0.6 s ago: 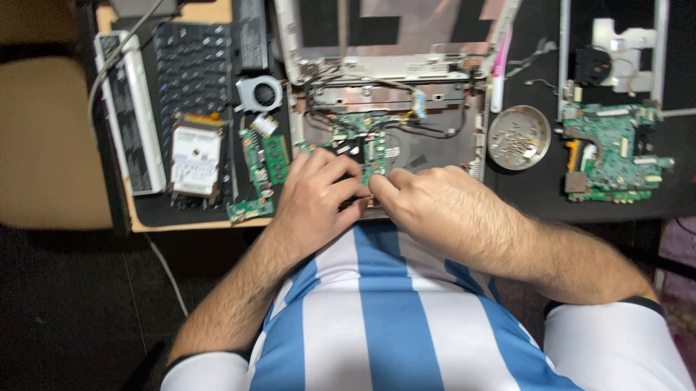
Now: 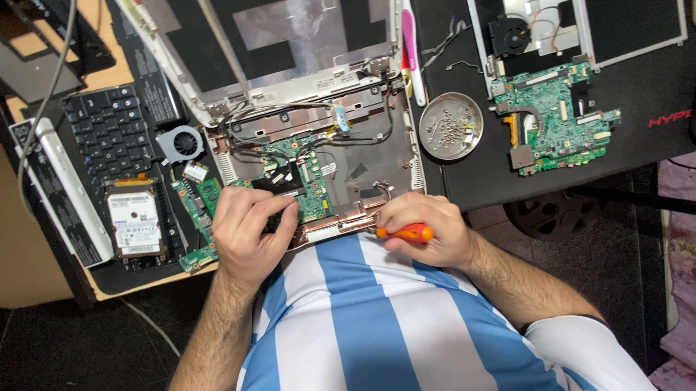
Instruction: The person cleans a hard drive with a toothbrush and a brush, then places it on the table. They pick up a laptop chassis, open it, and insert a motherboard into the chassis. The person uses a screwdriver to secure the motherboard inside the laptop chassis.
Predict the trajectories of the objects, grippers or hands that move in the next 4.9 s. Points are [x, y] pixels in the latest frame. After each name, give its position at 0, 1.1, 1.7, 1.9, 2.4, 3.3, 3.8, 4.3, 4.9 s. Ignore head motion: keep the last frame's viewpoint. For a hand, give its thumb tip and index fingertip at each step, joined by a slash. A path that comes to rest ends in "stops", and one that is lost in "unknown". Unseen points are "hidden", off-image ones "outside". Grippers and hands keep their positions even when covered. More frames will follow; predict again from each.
orange-handled screwdriver: [405, 232] [512, 156] [517, 154] [529, 148] [532, 136] [541, 131] [535, 134] [405, 148] [332, 158]
left hand: [295, 200]/[293, 200] [296, 194]/[296, 196] [297, 194]/[296, 196] [295, 193]/[292, 202] [295, 193]/[292, 201] [296, 193]/[292, 201] [296, 193]/[293, 201] [293, 196]/[287, 199] [292, 191]/[284, 189]
right hand: [379, 245]/[383, 233] [500, 137]/[514, 140] [503, 136]/[517, 140] [518, 136]/[537, 132] [497, 129]/[544, 131] [512, 122]/[550, 128] [502, 122]/[544, 131] [385, 154]/[412, 135] [316, 168]/[337, 143]

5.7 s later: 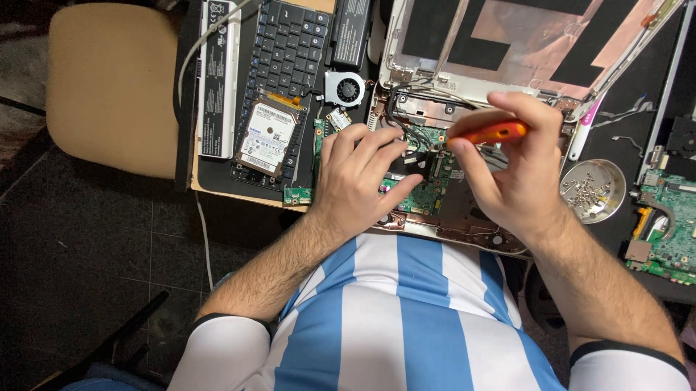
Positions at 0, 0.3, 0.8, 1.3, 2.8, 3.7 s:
orange-handled screwdriver: [485, 135] [459, 118] [472, 106] [448, 104] [437, 104] [432, 107]
left hand: [421, 175]/[402, 148] [404, 145]/[405, 123] [394, 147]/[414, 117] [400, 153]/[406, 110] [403, 156]/[407, 114] [414, 171]/[405, 143]
right hand: [458, 140]/[493, 102] [438, 124]/[465, 91] [448, 106]/[480, 71] [427, 108]/[445, 76] [424, 114]/[430, 84] [419, 111]/[442, 96]

